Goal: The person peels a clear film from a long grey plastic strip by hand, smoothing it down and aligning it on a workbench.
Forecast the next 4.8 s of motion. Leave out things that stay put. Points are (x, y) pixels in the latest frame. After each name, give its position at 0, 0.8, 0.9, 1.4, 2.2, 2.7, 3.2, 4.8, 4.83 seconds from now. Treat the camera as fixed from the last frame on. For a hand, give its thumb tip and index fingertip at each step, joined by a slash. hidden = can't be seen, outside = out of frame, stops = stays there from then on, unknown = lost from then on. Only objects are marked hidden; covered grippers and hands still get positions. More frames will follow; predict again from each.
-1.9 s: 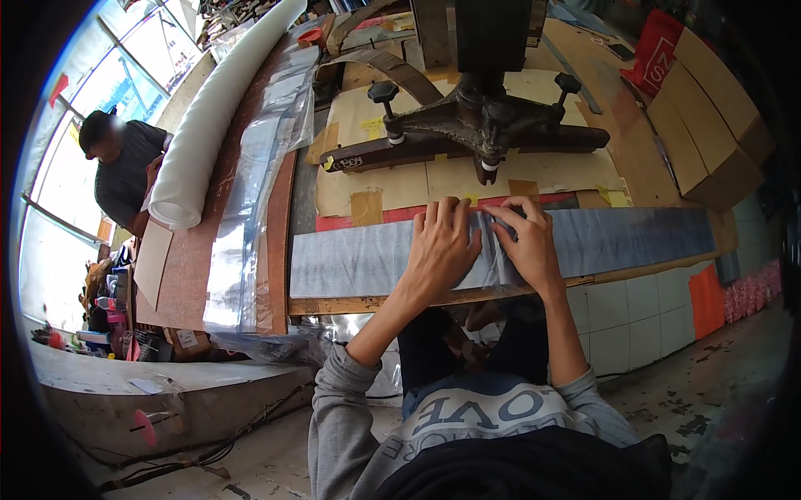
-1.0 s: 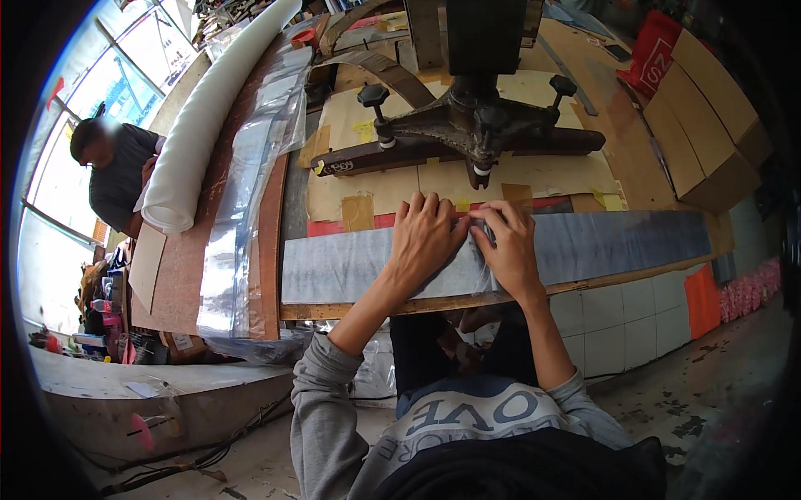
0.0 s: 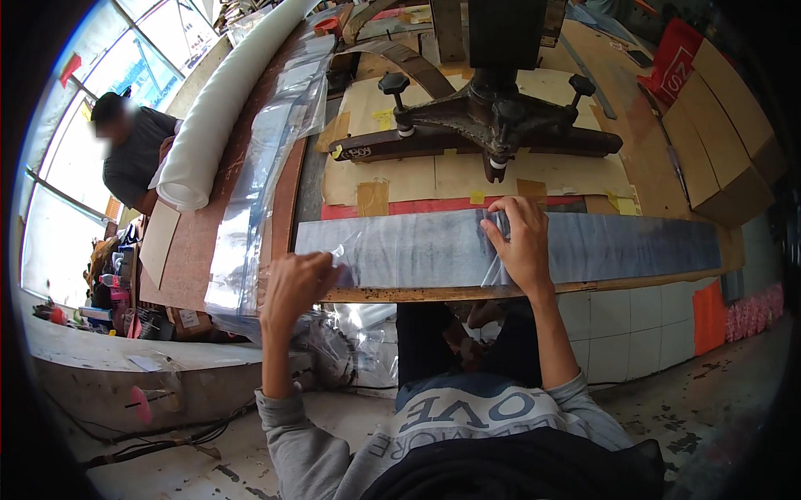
clear plastic film: (419, 250) (590, 267) (567, 251) (573, 283) (537, 260) (526, 270) (511, 251) (495, 251) (494, 249)
left hand: (344, 269)/(320, 278) (562, 322)/(569, 248) (537, 276)/(549, 223) (547, 301)/(573, 257) (519, 302)/(512, 248) (513, 321)/(522, 289) (491, 251)/(482, 223) (465, 231)/(462, 205) (464, 231)/(461, 205)
right hand: (484, 225)/(494, 209) (627, 248)/(609, 243) (605, 215)/(590, 215) (638, 272)/(602, 252) (553, 235)/(557, 236) (552, 254)/(558, 238) (528, 202)/(533, 195) (520, 194)/(523, 194) (520, 194)/(522, 194)

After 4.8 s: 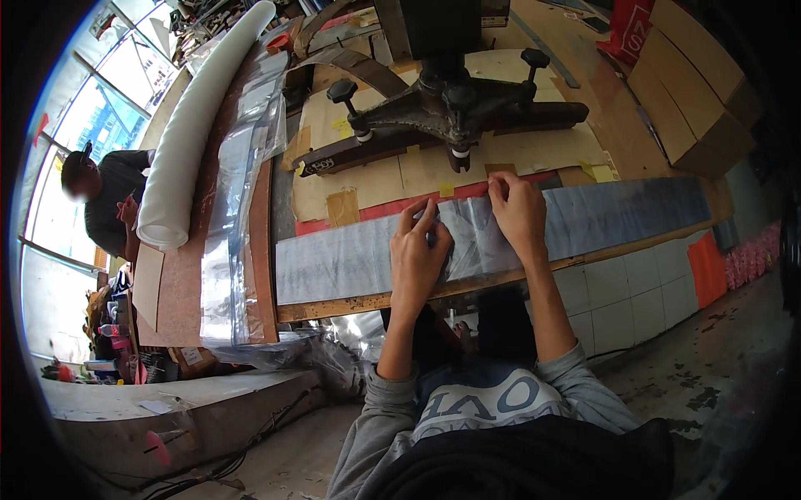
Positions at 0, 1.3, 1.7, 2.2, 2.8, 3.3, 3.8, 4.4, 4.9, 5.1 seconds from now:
clear plastic film: (473, 239) (474, 240) (473, 238) (485, 238) (487, 240) (488, 241) (488, 242) (488, 239) (473, 250) (485, 257)
left hand: (440, 225)/(433, 200) (440, 229)/(437, 205) (442, 229)/(437, 203) (476, 278)/(463, 233) (476, 281)/(465, 235) (483, 287)/(465, 236) (483, 289)/(465, 236) (483, 283)/(461, 232) (439, 248)/(427, 210) (461, 272)/(446, 228)
right hand: (491, 179)/(494, 178) (492, 184)/(491, 182) (490, 182)/(491, 179) (498, 187)/(498, 180) (508, 223)/(507, 205) (507, 226)/(507, 207) (508, 228)/(508, 208) (507, 216)/(509, 198) (511, 263)/(509, 247) (518, 288)/(515, 274)

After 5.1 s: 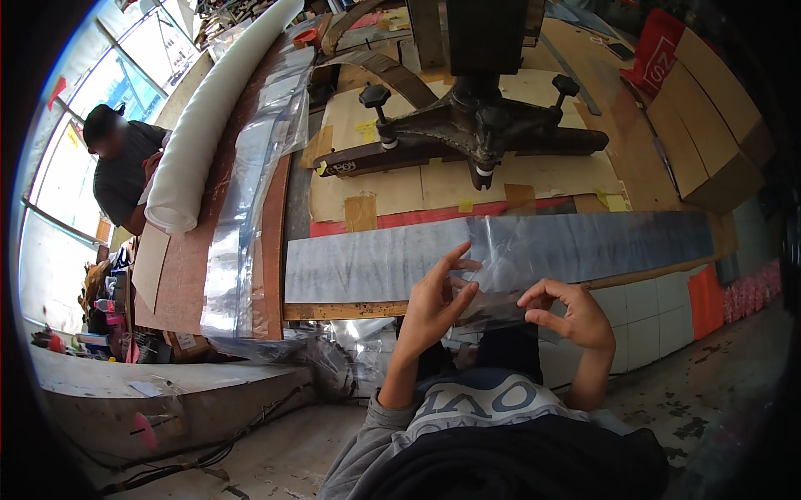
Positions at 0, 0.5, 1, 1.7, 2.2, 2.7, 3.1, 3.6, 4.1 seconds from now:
clear plastic film: (498, 275) (506, 272) (506, 263) (502, 263) (499, 262) (487, 262) (482, 257) (500, 244) (503, 244)
left hand: (473, 287)/(462, 243) (481, 314)/(459, 239) (462, 253)/(420, 203) (452, 247)/(459, 228) (451, 247)/(457, 230) (444, 234)/(450, 228) (437, 222)/(419, 202) (479, 249)/(475, 222) (483, 252)/(474, 226)
right hand: (527, 308)/(525, 295) (528, 240)/(531, 201) (536, 253)/(538, 203) (534, 252)/(536, 202) (531, 255)/(536, 205) (515, 238)/(516, 221) (511, 241)/(507, 227) (504, 171)/(505, 167) (500, 166)/(501, 161)

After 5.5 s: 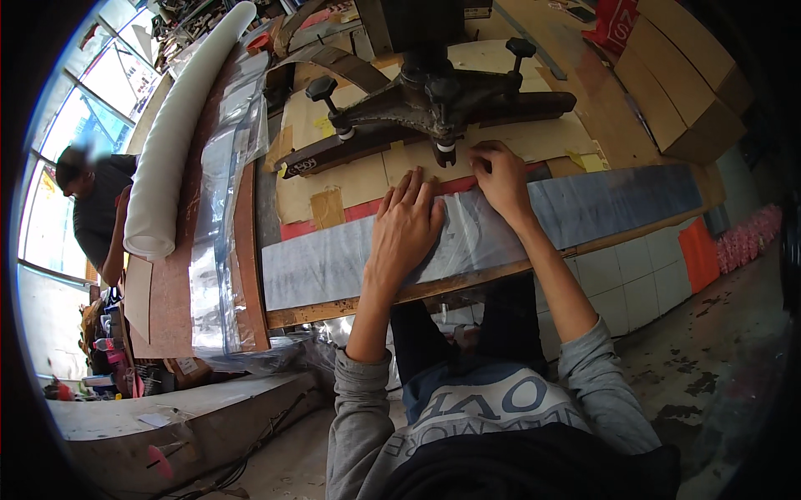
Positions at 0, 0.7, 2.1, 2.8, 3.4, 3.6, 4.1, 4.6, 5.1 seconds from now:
clear plastic film: (471, 230) (475, 234) hidden (474, 234) (465, 254) (488, 256) (505, 260) (498, 259) (495, 252)
left hand: (437, 202)/(430, 181) (453, 224)/(440, 188) unknown
right hand: (473, 159)/(471, 149) (485, 217)/(484, 200) unknown

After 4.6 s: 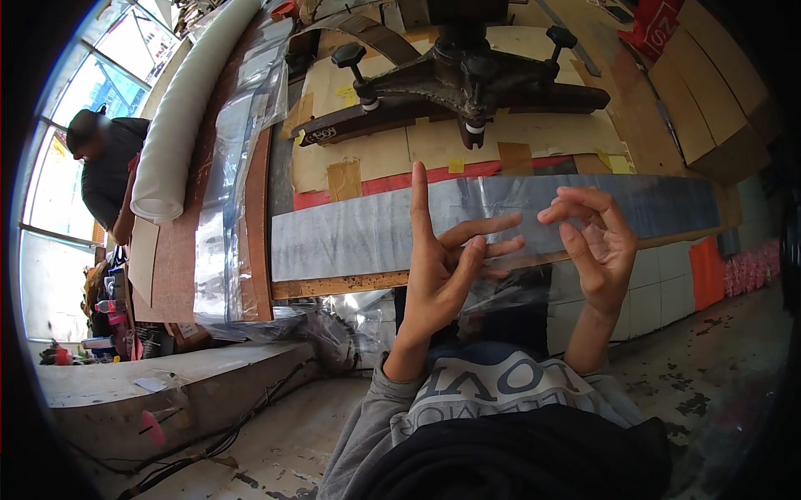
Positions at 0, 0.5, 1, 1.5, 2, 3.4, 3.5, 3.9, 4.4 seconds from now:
clear plastic film: (521, 252) (518, 245) (504, 227) (500, 218) (511, 221) (484, 223) stops
left hand: (478, 234)/(409, 169) (464, 228)/(468, 190) (462, 190)/(457, 178) (462, 191)/(447, 157) (495, 241)/(478, 203) (474, 178)/(455, 149) stops
right hand: (560, 227)/(563, 183) (559, 216)/(555, 199) (542, 187)/(551, 161) (508, 150)/(506, 147) (511, 163)/(508, 156) (478, 177)/(491, 145) (478, 176)/(493, 144) (477, 173)/(494, 143) (483, 168)/(498, 144)

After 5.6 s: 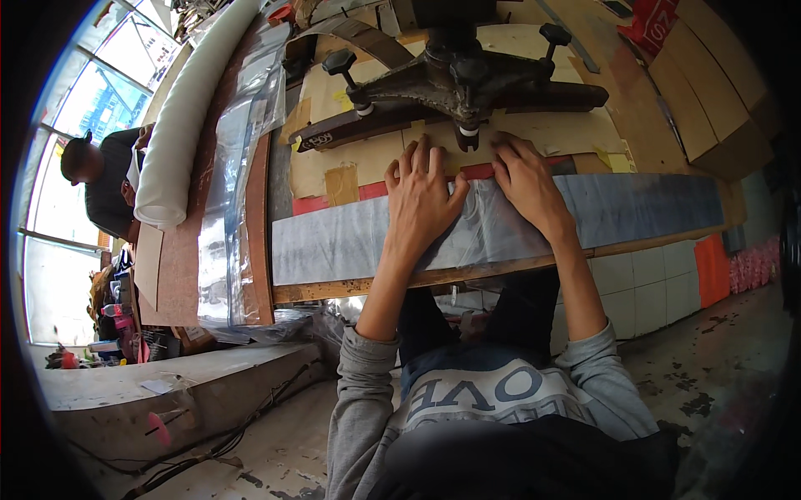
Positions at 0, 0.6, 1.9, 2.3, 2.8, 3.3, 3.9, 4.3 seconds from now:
left hand: (457, 174)/(435, 149) (459, 181)/(443, 149) (465, 186)/(454, 150) (459, 193)/(437, 157) (463, 195)/(435, 147) stops
right hand: (496, 163)/(496, 145) (498, 166)/(497, 144) (501, 171)/(491, 137) (501, 177)/(495, 149) stops

